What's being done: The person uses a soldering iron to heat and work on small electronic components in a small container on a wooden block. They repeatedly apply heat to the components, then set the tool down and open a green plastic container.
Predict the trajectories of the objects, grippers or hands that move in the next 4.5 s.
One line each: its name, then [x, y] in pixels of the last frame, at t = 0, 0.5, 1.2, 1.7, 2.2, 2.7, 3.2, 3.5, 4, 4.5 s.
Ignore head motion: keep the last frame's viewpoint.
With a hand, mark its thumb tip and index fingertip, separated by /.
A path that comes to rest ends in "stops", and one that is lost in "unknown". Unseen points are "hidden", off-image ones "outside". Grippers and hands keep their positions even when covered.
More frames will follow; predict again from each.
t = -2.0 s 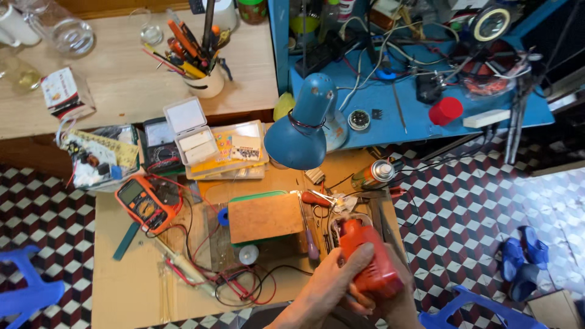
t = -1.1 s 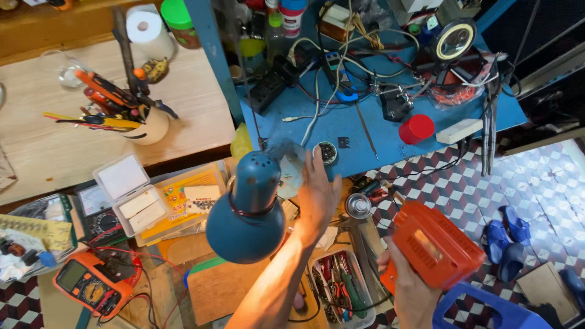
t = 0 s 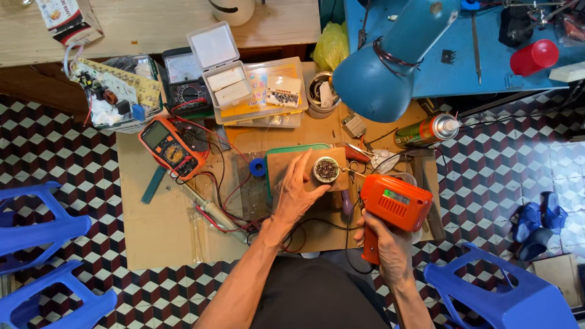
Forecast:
right hand: [367, 212]/[366, 210] [355, 212]/[355, 211] [356, 216]/[357, 214] [356, 215]/[357, 213] [357, 214]/[355, 213] [357, 212]/[355, 210] stops

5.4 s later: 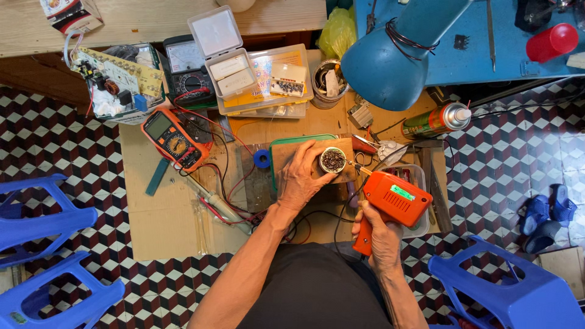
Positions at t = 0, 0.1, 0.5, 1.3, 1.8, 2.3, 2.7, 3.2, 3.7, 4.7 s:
orange soldering gun: [395, 200] [394, 200] [393, 199] [395, 201] [386, 198] stops
right hand: [365, 206]/[361, 201] [366, 205]/[361, 202] [366, 204]/[360, 203] [362, 206]/[361, 205] [356, 206]/[353, 204] stops

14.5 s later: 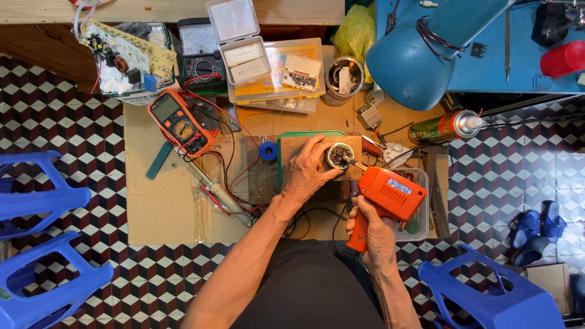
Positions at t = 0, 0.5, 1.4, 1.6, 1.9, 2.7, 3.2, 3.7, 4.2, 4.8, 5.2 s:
orange soldering gun: [389, 196] [398, 204] [404, 237] [421, 228] [434, 208] [400, 199] [394, 198] [399, 198] [400, 200] stops
left hand: [341, 171]/[332, 143] [341, 171]/[333, 144] [305, 180]/[298, 159] [304, 180]/[298, 160] stops
right hand: [361, 201]/[355, 200] [368, 209]/[365, 209] [388, 247]/[389, 238] [384, 230]/[385, 215] [407, 215]/[393, 210] [369, 207]/[366, 207] [364, 208]/[364, 207] [369, 209]/[368, 208] [369, 210]/[368, 211] [372, 214]/[371, 213] [372, 214]/[370, 214]

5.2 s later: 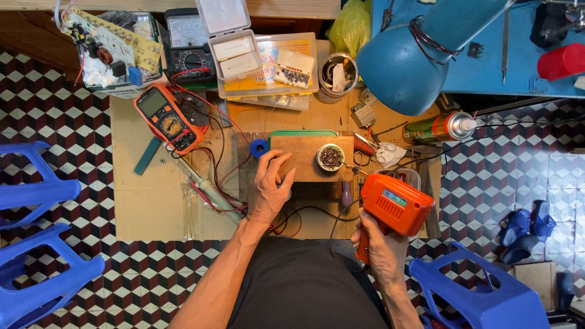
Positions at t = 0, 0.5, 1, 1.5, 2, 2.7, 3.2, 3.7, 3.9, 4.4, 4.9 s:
orange soldering gun: [395, 205] [392, 207] [389, 210] [397, 215] [389, 211] [388, 211] [384, 209] [403, 244] [408, 251] [417, 254] [425, 222]
right hand: [364, 215]/[362, 213] [362, 217]/[361, 215] [359, 220]/[357, 218] [366, 223]/[364, 219] [359, 223]/[360, 219] [357, 221]/[358, 219] [354, 221]/[356, 216] [375, 243]/[379, 223] [385, 251]/[388, 226] [378, 246]/[390, 225] [408, 224]/[388, 216]

